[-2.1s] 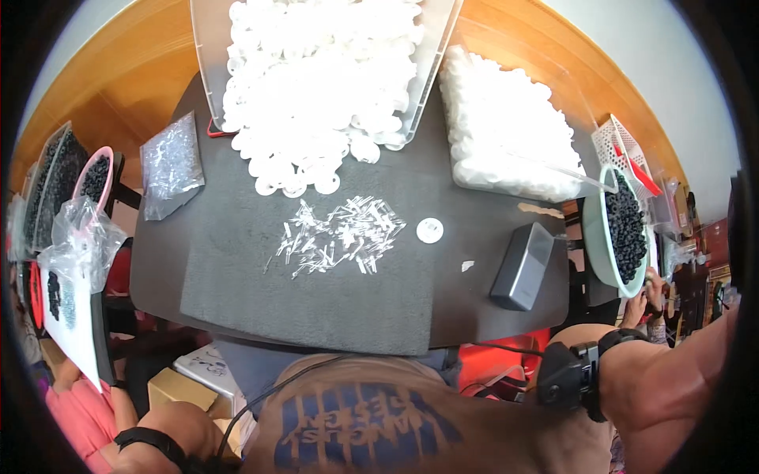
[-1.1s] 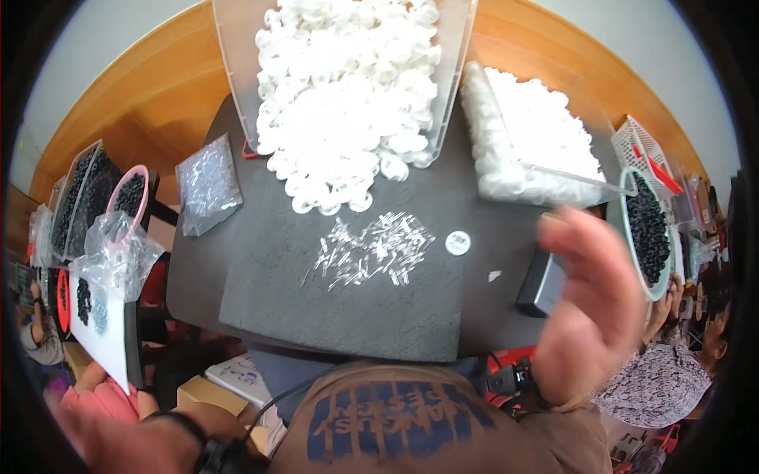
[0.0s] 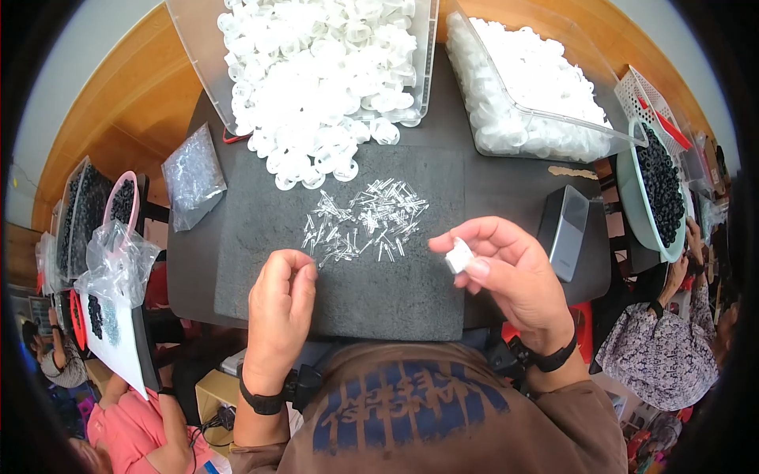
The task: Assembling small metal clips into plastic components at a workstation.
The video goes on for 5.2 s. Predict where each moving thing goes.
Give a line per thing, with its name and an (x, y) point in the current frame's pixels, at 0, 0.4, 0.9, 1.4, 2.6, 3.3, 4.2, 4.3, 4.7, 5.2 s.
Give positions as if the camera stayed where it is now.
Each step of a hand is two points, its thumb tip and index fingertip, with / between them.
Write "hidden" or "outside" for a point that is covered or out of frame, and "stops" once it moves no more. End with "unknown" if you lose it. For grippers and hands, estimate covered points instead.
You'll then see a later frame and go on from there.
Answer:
round white plastic component: (459, 256) (445, 286) (437, 293) (436, 291) (429, 284) (430, 280) (426, 294) (426, 297) (425, 302) (420, 302)
clear LED with metal legs: (320, 263) (388, 294) (417, 301) (412, 298) (417, 293) (417, 292) (415, 307) (414, 309) (415, 312) (412, 315)
left hand: (307, 270)/(304, 268) (365, 291)/(367, 285) (396, 305)/(405, 295) (392, 312)/(402, 289) (398, 302)/(414, 278) (399, 308)/(410, 282) (393, 318)/(410, 306) (393, 317)/(409, 304) (399, 323)/(411, 303) (396, 323)/(407, 303)
right hand: (469, 260)/(451, 232) (471, 282)/(427, 252) (465, 293)/(423, 262) (473, 279)/(429, 257) (452, 297)/(423, 256) (433, 302)/(438, 265) (436, 307)/(424, 278) (437, 309)/(426, 279) (437, 315)/(423, 277) (435, 313)/(425, 290)

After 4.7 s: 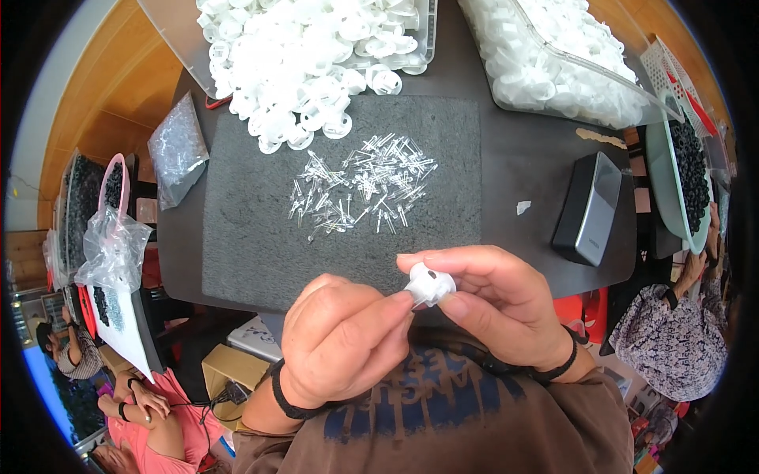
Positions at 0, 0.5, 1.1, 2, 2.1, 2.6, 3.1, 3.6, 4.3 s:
round white plastic component: (431, 284) (425, 285) (423, 294) (430, 292) (431, 292) (432, 286) (431, 288) (420, 305) hidden
clear LED with metal legs: (416, 302) (413, 305) (411, 313) (418, 311) (416, 309) (420, 307) (409, 307) (407, 315) hidden
left hand: (398, 312)/(411, 294) (395, 311)/(406, 294) (397, 317)/(404, 304) (404, 317)/(406, 303) (400, 315)/(406, 301) (397, 315)/(413, 303) (404, 314)/(399, 291) (400, 314)/(400, 304) (357, 270)/(356, 261)
right hand: (444, 306)/(427, 259) (441, 303)/(428, 279) (434, 315)/(426, 280) unknown

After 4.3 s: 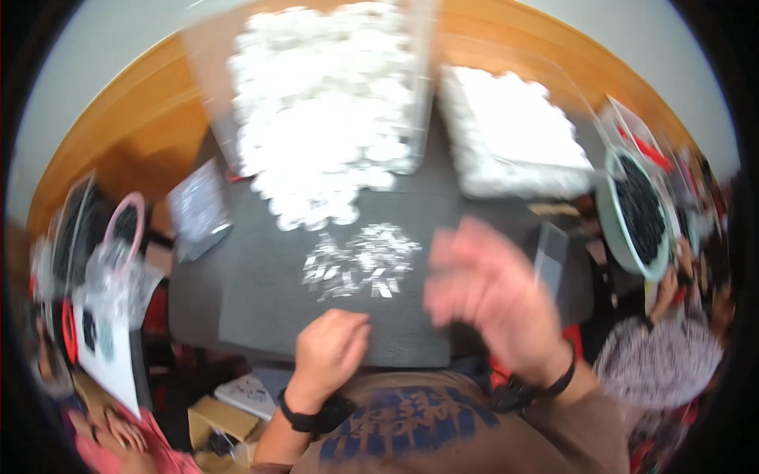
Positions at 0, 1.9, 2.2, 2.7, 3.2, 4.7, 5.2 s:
left hand: (363, 327)/(363, 319) (390, 326)/(383, 320) (392, 319)/(383, 313) (390, 312)/(381, 309) (369, 298)/(363, 295) (365, 297)/(361, 296) (357, 297)/(350, 297)
right hand: (516, 261)/(476, 241) (446, 315)/(439, 309) (443, 315)/(438, 310) (440, 316)/(434, 311) (424, 321)/(420, 317) (426, 325)/(425, 319) (420, 328)/(417, 319)

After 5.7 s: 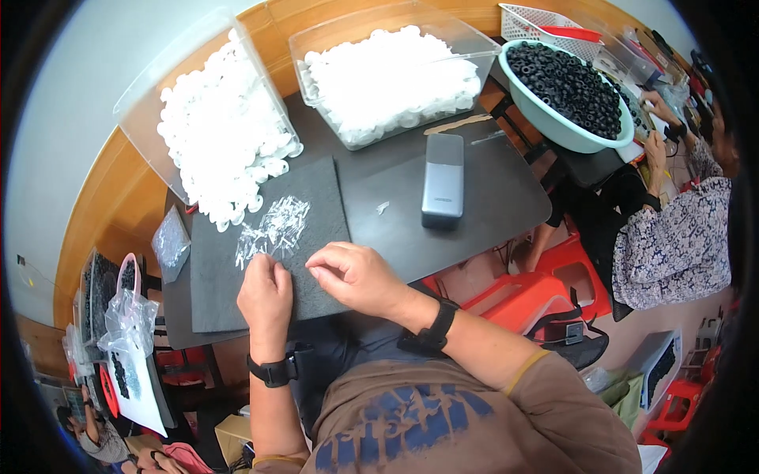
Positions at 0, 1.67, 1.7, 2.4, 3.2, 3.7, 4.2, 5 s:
pile of clear LEDs with metal legs: (273, 230) (273, 230) (273, 230) (273, 230) (282, 241) (297, 237) (290, 238) (290, 238)
left hand: (277, 266)/(272, 269) (271, 268)/(268, 271) (271, 268)/(268, 272) (291, 278)/(287, 276) (258, 292)/(247, 267) (297, 286)/(283, 252) (259, 288)/(244, 268) (265, 299)/(260, 288)

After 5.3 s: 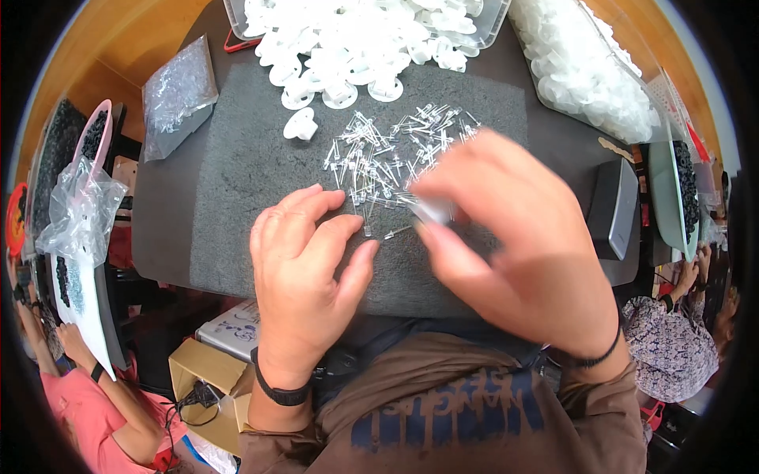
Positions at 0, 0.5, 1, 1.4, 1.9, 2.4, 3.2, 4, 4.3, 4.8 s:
round white plastic component: (433, 211) (474, 267) (499, 278) (493, 285) (494, 284) (488, 292) (479, 289) (469, 295) (496, 268) (482, 251)
clear LED with metal legs: (369, 224) (369, 228) (478, 298) (471, 301) (485, 310) (483, 308) (462, 311) (459, 314) (481, 285) (466, 264)
left hand: (358, 248)/(351, 227) (347, 243)/(352, 235) (457, 316)/(451, 295) (449, 310)/(466, 288) (449, 321)/(473, 298) (450, 319)/(473, 295) (450, 313)/(454, 300) (441, 318)/(452, 301) (403, 323)/(406, 305) unknown
right hand: (447, 227)/(432, 192) (479, 281)/(474, 248) (515, 295)/(481, 239) (519, 290)/(471, 241) (521, 262)/(449, 252) (515, 257)/(436, 273) (485, 297)/(461, 258) (467, 316)/(453, 269) (494, 282)/(479, 240) (475, 266)/(470, 227)

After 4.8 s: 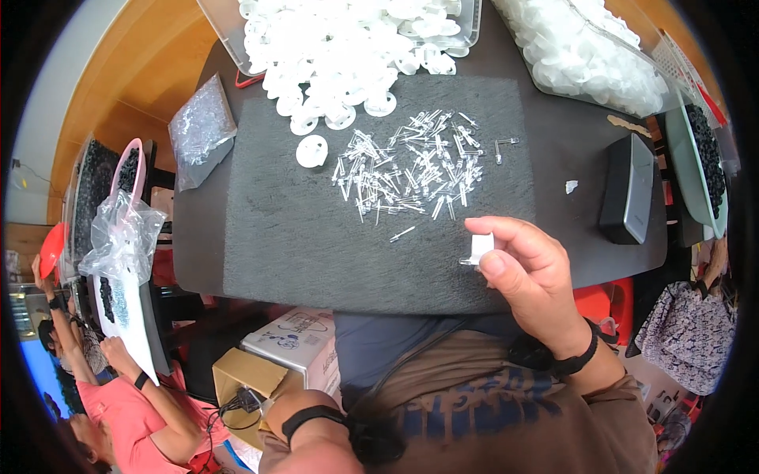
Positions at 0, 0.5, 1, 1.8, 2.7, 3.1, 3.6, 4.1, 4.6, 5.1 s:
round white plastic component: (482, 249) (517, 251) hidden hidden hidden hidden hidden hidden hidden hidden
round white plastic component: (312, 152) (312, 152) (312, 152) (312, 154) (464, 292) (481, 267) (479, 268) (478, 272) stops
clear LED with metal legs: (466, 262) (501, 263) hidden hidden hidden hidden hidden hidden hidden hidden
clear LED with metal legs: (402, 233) (402, 233) (402, 233) (402, 233) (402, 233) (405, 237) (460, 292) (466, 291) (474, 289) (476, 291)
left hand: outside outside outside (300, 167)/(299, 150) (412, 281)/(409, 272) (387, 250)/(389, 238) (435, 310)/(439, 288) (444, 310)/(453, 284) (449, 299)/(456, 287) (438, 303)/(462, 296)
right hand: (474, 263)/(469, 227) (537, 240)/(503, 215) (554, 46)/(496, 97) (489, 261)/(454, 252) (472, 293)/(439, 268) (498, 260)/(463, 234) (504, 264)/(456, 232) (501, 268)/(452, 239) (500, 272)/(453, 245) (498, 271)/(454, 245)

